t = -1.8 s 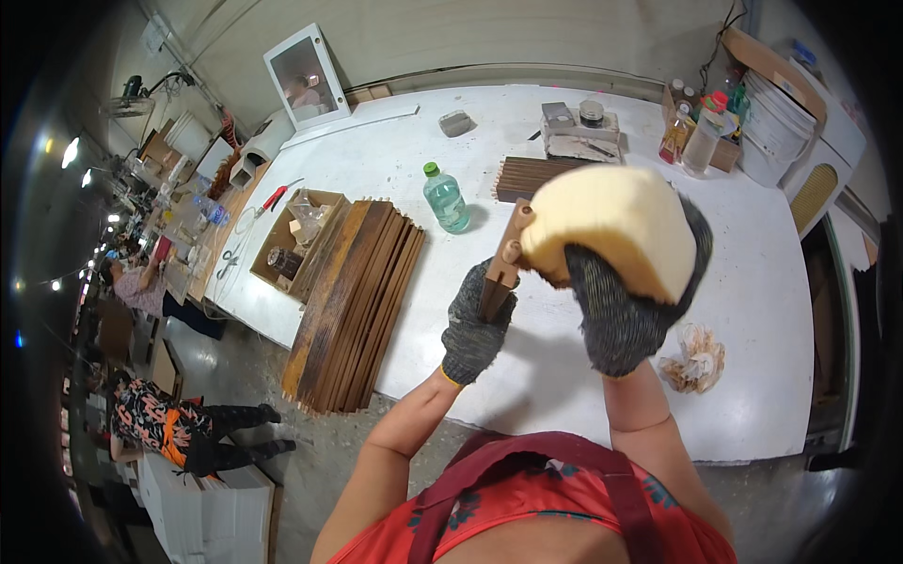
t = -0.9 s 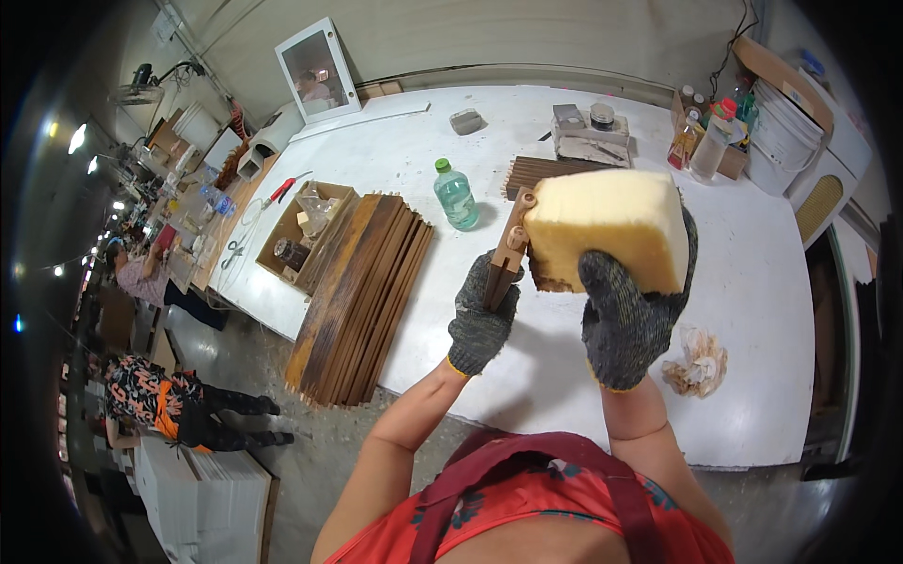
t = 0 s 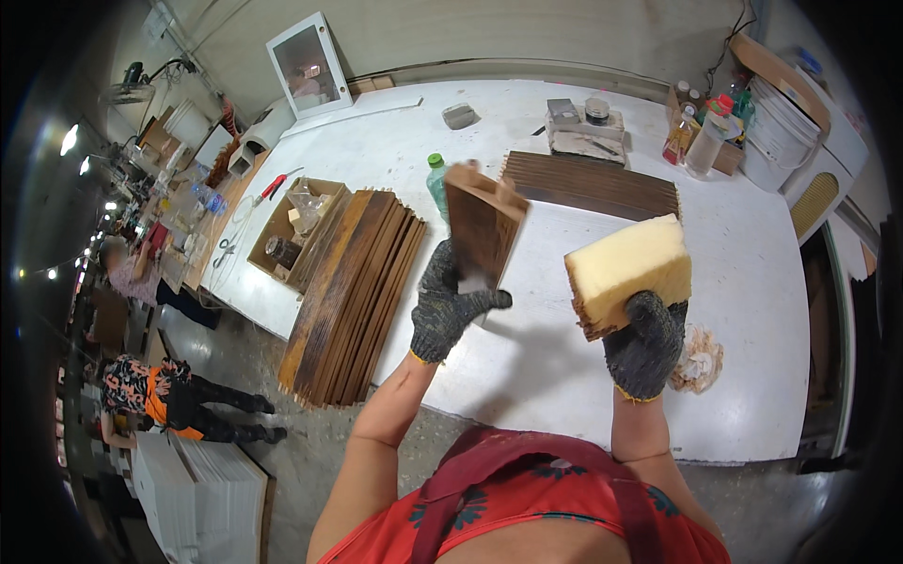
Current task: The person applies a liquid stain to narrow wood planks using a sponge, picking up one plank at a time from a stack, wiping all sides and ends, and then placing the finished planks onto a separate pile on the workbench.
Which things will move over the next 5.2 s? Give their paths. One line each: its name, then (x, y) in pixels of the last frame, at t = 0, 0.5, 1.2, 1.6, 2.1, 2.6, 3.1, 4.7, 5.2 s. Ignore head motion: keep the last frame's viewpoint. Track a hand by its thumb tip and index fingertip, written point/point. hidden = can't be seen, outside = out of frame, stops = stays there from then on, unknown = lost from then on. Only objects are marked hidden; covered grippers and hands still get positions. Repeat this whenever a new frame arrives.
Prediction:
yellow sponge: (628, 271) (603, 167) (577, 269) (653, 204) (549, 308) (600, 205) (541, 324) (546, 261) (544, 374)
wood plank with dowels: (483, 233) (500, 234) (513, 231) (536, 243) (502, 217) (499, 243) (479, 220) (503, 236) (453, 229)
left hand: (509, 301)/(474, 243) (508, 284)/(501, 257) (514, 292)/(500, 246) (518, 290)/(513, 245) (503, 289)/(497, 260) (503, 294)/(496, 266) (497, 298)/(485, 251) (487, 283)/(494, 274) (438, 236)/(442, 217)
right hand: (621, 306)/(647, 251) (601, 212)/(599, 185) (555, 314)/(608, 250) (634, 243)/(649, 214) (529, 339)/(600, 260) (583, 249)/(592, 217) (521, 359)/(580, 270) (542, 287)/(552, 242) (543, 392)/(543, 355)

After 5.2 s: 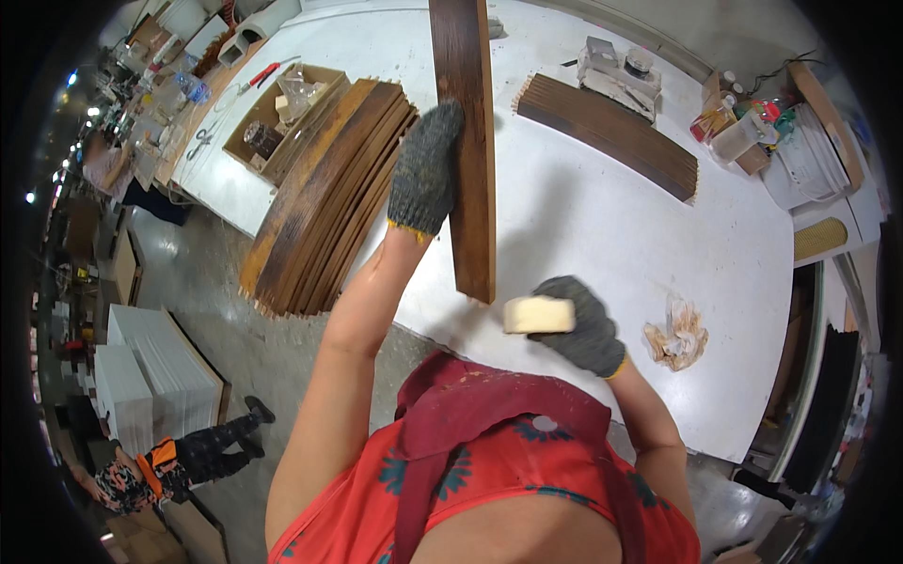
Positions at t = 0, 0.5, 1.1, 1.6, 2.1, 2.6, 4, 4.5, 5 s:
yellow sponge: (539, 314) (705, 45) (504, 264) (489, 350) (543, 97) (497, 348) (581, 306) (552, 323) (628, 289)
wood plank with dowels: (467, 134) (540, 180) (498, 168) (453, 147) (500, 180) (471, 151) (479, 173) (477, 169) (469, 175)
left hand: (448, 138)/(456, 119) (506, 212)/(526, 242) (482, 157)/(512, 185) (446, 103)/(478, 117) (502, 146)/(533, 169) (457, 115)/(489, 134) (475, 131)/(493, 120) (471, 129)/(490, 119) (455, 120)/(477, 103)
right hand: (534, 334)/(542, 294) (695, 65)/(744, 52) (496, 296)/(511, 236) (492, 368)/(491, 327) (526, 126)/(559, 76) (501, 364)/(494, 327) (582, 325)/(588, 291) (566, 348)/(559, 319) (611, 296)/(634, 270)

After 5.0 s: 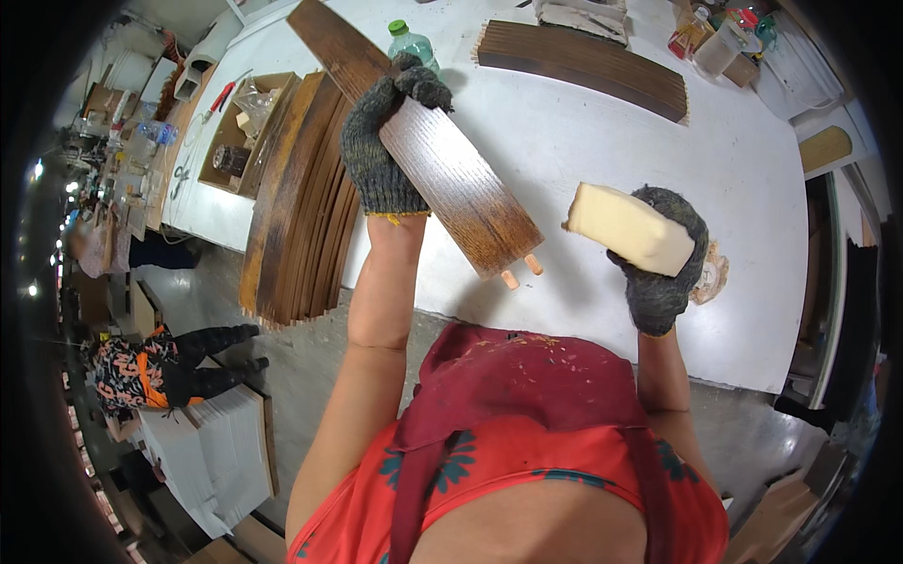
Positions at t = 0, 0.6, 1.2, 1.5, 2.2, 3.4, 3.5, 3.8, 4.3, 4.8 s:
yellow sponge: (628, 228) (571, 258) (535, 333) (592, 266) (580, 265) (621, 269) (621, 268) (623, 269) (625, 268) (638, 272)
wood plank with dowels: (420, 141) (423, 162) (426, 161) (446, 162) (412, 144) (279, 177) (278, 177) (280, 174) (285, 178) (274, 175)
left hand: (388, 90)/(411, 64) (382, 113)/(405, 84) (386, 98)/(404, 72) (413, 109)/(430, 84) (396, 122)/(436, 93) (285, 196)/(260, 174) (283, 196)/(259, 174) (282, 196)/(259, 172) (282, 198)/(262, 171) (325, 152)/(306, 120)
right hand: (611, 240)/(632, 207) (528, 270)/(529, 242) (544, 332)/(541, 310) (593, 263)/(599, 240) (623, 254)/(605, 232) (623, 281)/(633, 256) (623, 281)/(632, 256) (625, 282)/(635, 256) (630, 280)/(635, 257) (655, 272)/(639, 252)

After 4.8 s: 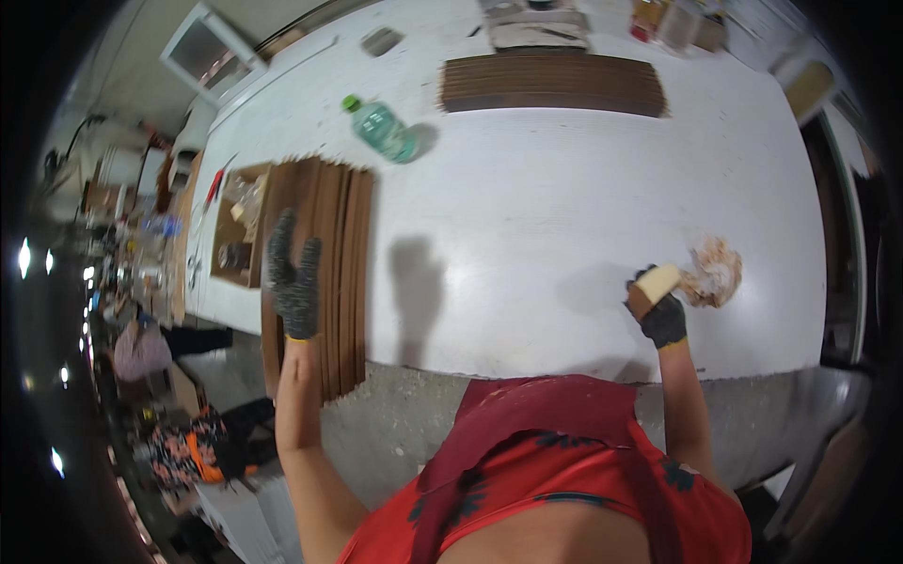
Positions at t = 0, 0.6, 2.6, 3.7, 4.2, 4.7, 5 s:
yellow sponge: (653, 289) (626, 295) (664, 306) (719, 279) (676, 295) (638, 185) (631, 100)
wood plank with dowels: hidden hidden (564, 237) (625, 237) (528, 229) (454, 208) (426, 212)
row of dark wood planks: (553, 82) (575, 80) (527, 244) stops
left hand: (318, 244)/(291, 217) (571, 123)/(561, 72) (567, 249)/(585, 226) (582, 306)/(575, 189) (535, 296)/(510, 202) (488, 267)/(456, 202) (476, 276)/(449, 216)
right hand: (671, 286)/(652, 268) (636, 305)/(623, 277) (677, 314)/(662, 288) (721, 301)/(732, 265) (629, 308)/(694, 247) (581, 231)/(699, 128) (655, 165)/(668, 40)

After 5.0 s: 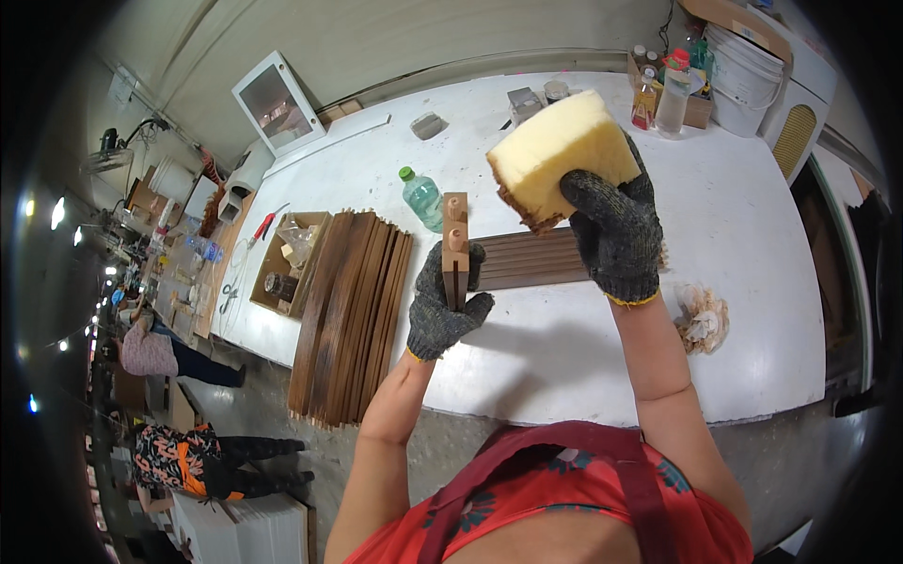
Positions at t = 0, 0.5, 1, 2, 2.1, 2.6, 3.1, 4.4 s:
yellow sponge: (559, 158) (541, 254) (601, 241) (535, 296) (601, 219) (518, 291) (573, 254) (516, 265)
wood plank with dowels: (456, 251) (464, 248) (468, 249) (477, 227) (482, 227) (474, 224) (407, 255) (480, 242)
left hand: (488, 301)/(471, 254) (491, 290)/(481, 248) (474, 291)/(450, 240) (484, 282)/(458, 227) (486, 277)/(466, 230) (490, 293)/(467, 235) (427, 296)/(431, 251) (467, 289)/(473, 280)
right hand: (567, 184)/(583, 122) (532, 303)/(575, 187) (603, 267)/(625, 201) (530, 324)/(583, 218) (570, 271)/(598, 218) (512, 337)/(552, 219) (587, 271)/(588, 227) (516, 288)/(517, 248)

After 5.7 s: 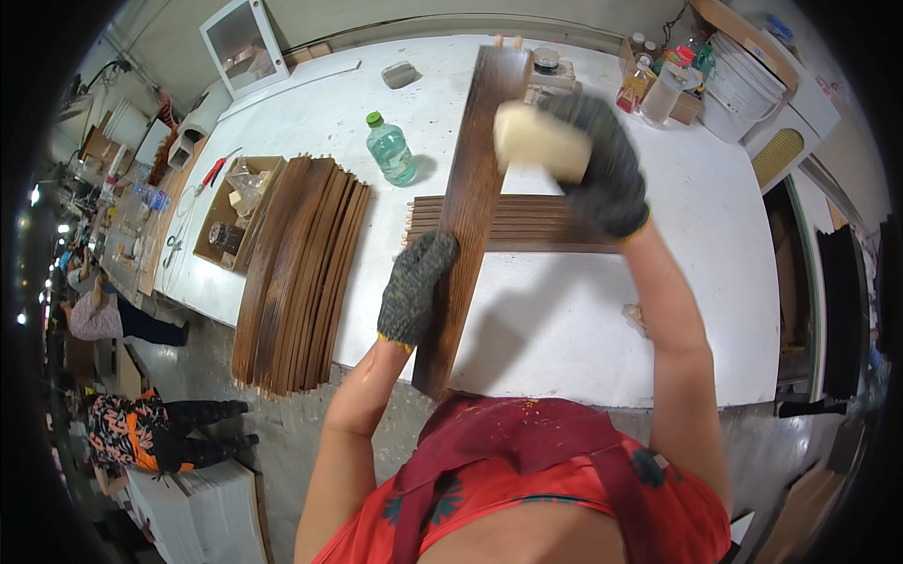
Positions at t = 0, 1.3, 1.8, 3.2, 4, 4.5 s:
yellow sponge: (542, 141) (466, 378) (537, 308) (513, 366) (530, 342) (491, 377)
wood plank with dowels: (471, 204) (391, 204) (409, 208) (438, 238) (374, 254) (388, 259)
left hand: (449, 248)/(454, 243) (371, 166)/(409, 162) (367, 162)/(378, 152) (411, 184)/(407, 162) (329, 198)/(337, 170) (339, 206)/(350, 180)
right hand: (544, 159)/(541, 113) (475, 390)/(459, 359) (492, 341)/(500, 304) (533, 389)/(519, 370) (521, 326)/(516, 300) (506, 375)/(487, 363)

